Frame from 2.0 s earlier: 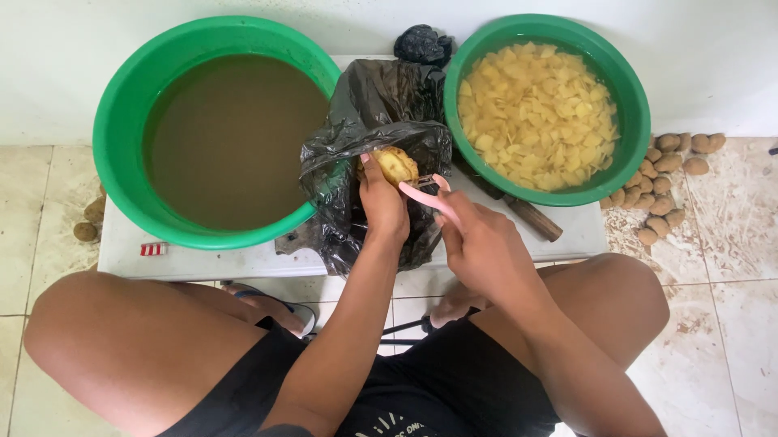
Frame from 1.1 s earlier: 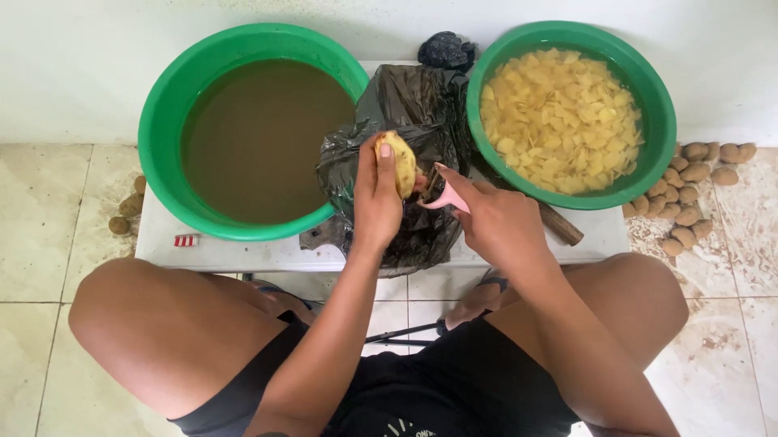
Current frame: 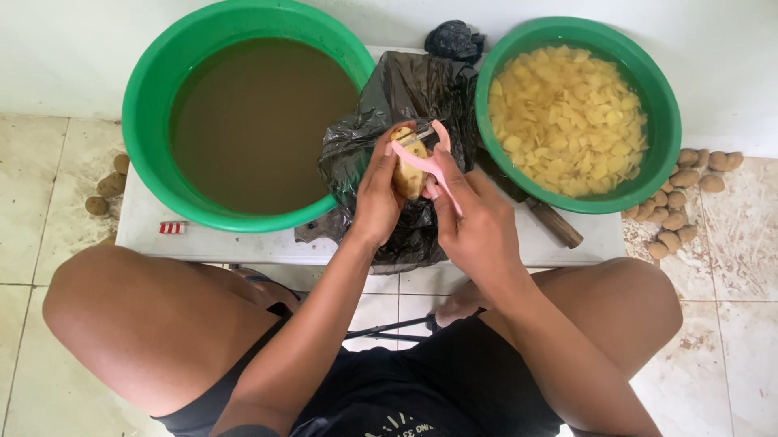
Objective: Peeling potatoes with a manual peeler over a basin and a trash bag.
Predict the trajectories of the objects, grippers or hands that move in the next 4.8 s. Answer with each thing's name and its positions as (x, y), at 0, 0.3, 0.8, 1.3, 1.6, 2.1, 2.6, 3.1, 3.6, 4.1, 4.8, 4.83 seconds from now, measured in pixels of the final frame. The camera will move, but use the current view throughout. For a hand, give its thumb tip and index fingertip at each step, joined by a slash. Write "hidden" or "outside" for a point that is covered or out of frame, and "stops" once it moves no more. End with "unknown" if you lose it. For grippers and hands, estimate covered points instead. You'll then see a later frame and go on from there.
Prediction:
partly peeled potato: (410, 164) (405, 158) (380, 130) (377, 116) (385, 141) (392, 162) (392, 155) (398, 157) (375, 130) (406, 165) stops
pink Y-shaped peeler: (434, 165) (429, 169) (424, 182) (450, 185) (449, 186) (452, 173) (464, 169) (480, 147) (479, 132) (439, 151) (431, 155) (432, 156)
left hand: (383, 144)/(402, 124) (378, 138)/(397, 119) (356, 118)/(373, 100) (344, 99)/(367, 88) (377, 119)/(380, 105) (400, 150)/(397, 130) (406, 152)/(397, 131) (390, 142)/(394, 129) (353, 113)/(370, 98) (386, 136)/(407, 125) (383, 127)/(408, 120) (383, 127)/(408, 120)
right hand: (436, 187)/(438, 151) (434, 193)/(432, 157) (427, 207)/(422, 172) (456, 212)/(453, 175) (460, 209)/(447, 171) (462, 196)/(459, 159) (480, 191)/(469, 159) (487, 171)/(494, 133) (484, 161)/(487, 125) (447, 175)/(444, 142) (435, 179)/(430, 144) (435, 180)/(430, 145)

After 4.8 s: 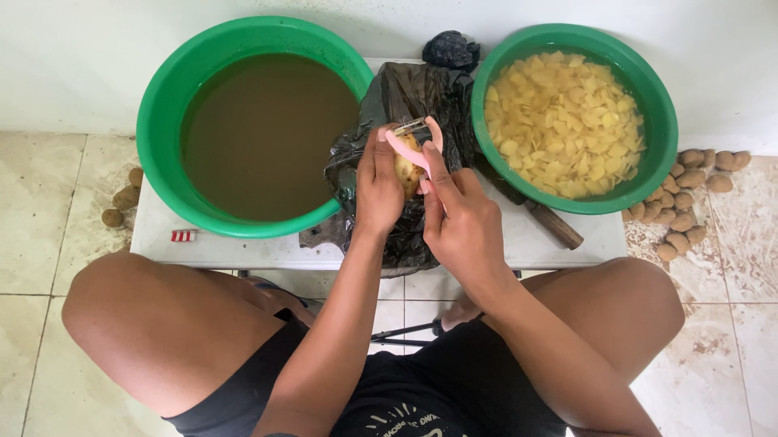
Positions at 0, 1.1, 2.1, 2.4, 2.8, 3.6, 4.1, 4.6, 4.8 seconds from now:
partly peeled potato: (407, 165) (403, 152) (400, 144) (398, 140) (385, 128) (389, 122) (384, 126) (380, 129) (365, 124)
pink Y-shaped peeler: (427, 160) (424, 170) (422, 166) (418, 165) (420, 171) (420, 159) (421, 174) (420, 183) (421, 189)
left hand: (380, 133)/(405, 127) (369, 133)/(397, 131) (371, 121)/(391, 119) (368, 122)/(392, 119) (358, 106)/(390, 111) (367, 89)/(371, 97) (343, 106)/(380, 113) (338, 116)/(370, 108) (317, 112)/(348, 100)
right hand: (431, 183)/(425, 149) (428, 196)/(423, 160) (425, 191)/(421, 156) (424, 192)/(419, 157) (426, 199)/(420, 164) (428, 186)/(422, 150) (423, 198)/(421, 164) (426, 209)/(427, 173) (427, 215)/(427, 180)

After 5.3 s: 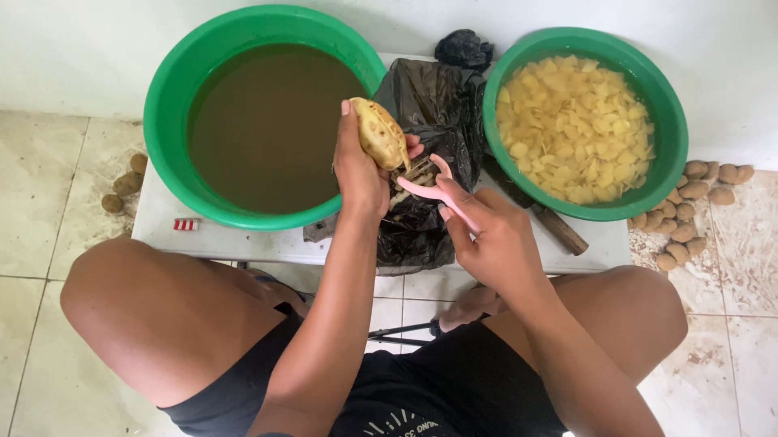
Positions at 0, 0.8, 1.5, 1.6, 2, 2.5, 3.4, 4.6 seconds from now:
partly peeled potato: (379, 135) (387, 129) (406, 136) (405, 137) (409, 136) (389, 115) (391, 116) (410, 131)
pink Y-shaped peeler: (441, 192) (490, 146) (436, 153) (436, 157) (436, 161) (429, 172) (453, 166) (436, 135)
left hand: (347, 106)/(373, 108) (367, 111)/(376, 96) (376, 109)/(404, 100) (376, 109)/(402, 101) (381, 107)/(406, 106) (360, 88)/(387, 88) (402, 118)/(388, 82) (392, 96)/(416, 103)
right hand: (449, 210)/(437, 186) (488, 167)/(495, 131) (441, 178)/(434, 145) (438, 182)/(434, 146) (438, 188)/(435, 150) (431, 198)/(425, 164) (458, 185)/(455, 155) (440, 160)/(433, 123)

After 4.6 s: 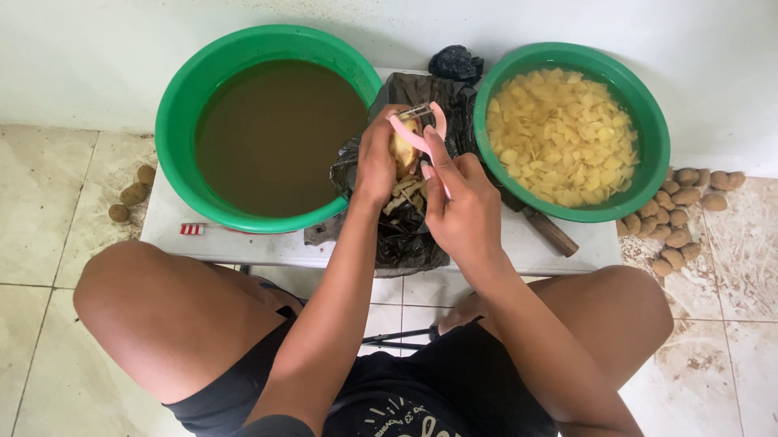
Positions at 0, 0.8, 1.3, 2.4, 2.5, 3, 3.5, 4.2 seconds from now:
partly peeled potato: (406, 143) (397, 141) (387, 132) (387, 135) (389, 135) (387, 141) (374, 123) (385, 153)
pink Y-shaped peeler: (429, 146) (416, 158) (412, 171) (415, 172) (417, 171) (415, 174) (424, 180) (444, 192)
left hand: (389, 111)/(411, 118) (376, 109)/(409, 125) (360, 104)/(393, 118) (362, 111)/(391, 120) (365, 113)/(396, 123) (353, 125)/(389, 134) (337, 96)/(367, 106) (377, 124)/(382, 136)
right hand: (434, 169)/(426, 135) (420, 186)/(413, 148) (418, 197)/(407, 161) (419, 198)/(410, 163) (423, 197)/(413, 164) (420, 200)/(410, 167) (429, 206)/(423, 171) (448, 211)/(436, 188)

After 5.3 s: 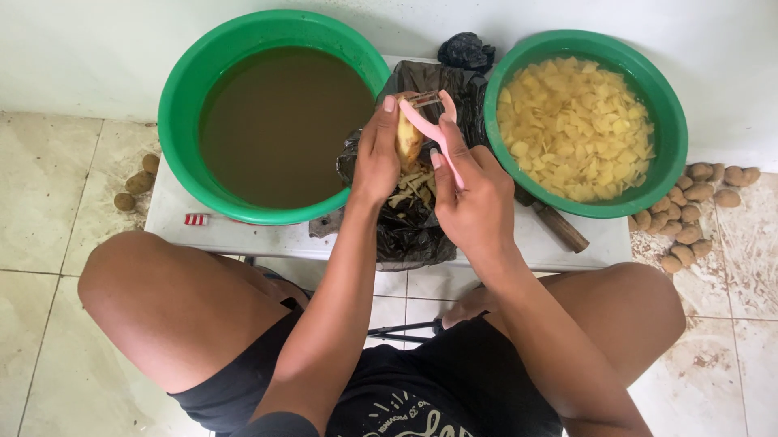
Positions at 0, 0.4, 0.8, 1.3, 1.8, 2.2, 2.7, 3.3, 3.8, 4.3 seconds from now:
partly peeled potato: (408, 132) (402, 132) (398, 134) (388, 126) (397, 133) (396, 135) (392, 127) (380, 124) stops
pink Y-shaped peeler: (440, 132) (430, 140) (423, 144) (413, 153) (422, 148) (421, 150) (419, 158) (417, 179) (425, 194) (436, 192)
left hand: (390, 101)/(420, 93) (379, 101)/(413, 112) (374, 103)/(409, 107) (360, 96)/(394, 106) (382, 97)/(402, 94) (375, 101)/(398, 105) (368, 96)/(395, 100) (360, 93)/(388, 102) (349, 90)/(379, 96) (361, 93)/(386, 95)
right hand: (444, 156)/(446, 123) (433, 164)/(432, 131) (424, 169)/(425, 134) (416, 178)/(415, 145) (425, 174)/(424, 139) (422, 176)/(422, 141) (420, 184)/(419, 150) (419, 200)/(414, 171) (430, 214)/(419, 186) (453, 209)/(432, 191)

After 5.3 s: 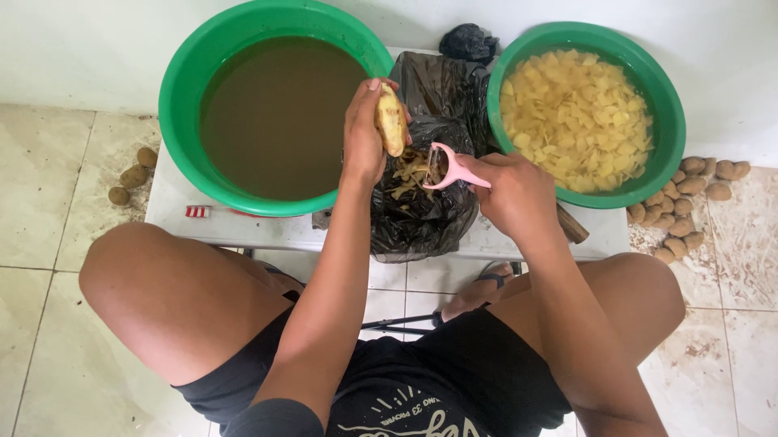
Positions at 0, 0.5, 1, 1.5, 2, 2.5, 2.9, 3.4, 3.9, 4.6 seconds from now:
pink Y-shaped peeler: (456, 170) (452, 152) (426, 108) (414, 120) (408, 130) (405, 139) (403, 142) (399, 146) (397, 155) (413, 147)
left hand: (377, 83)/(396, 91) (372, 83)/(397, 92) (387, 84)/(411, 70) (378, 86)/(402, 110) (375, 89)/(406, 93) (365, 90)/(391, 93) (362, 89)/(387, 92) (360, 87)/(385, 95) (358, 87)/(380, 101) (365, 85)/(390, 90)
right hand: (486, 183)/(458, 159) (461, 174)/(460, 142) (432, 136)/(432, 91) (421, 155)/(420, 106) (412, 165)/(413, 118) (406, 174)/(408, 128) (404, 178)/(404, 129) (401, 181)/(401, 135) (400, 188)/(399, 146) (418, 180)/(417, 137)

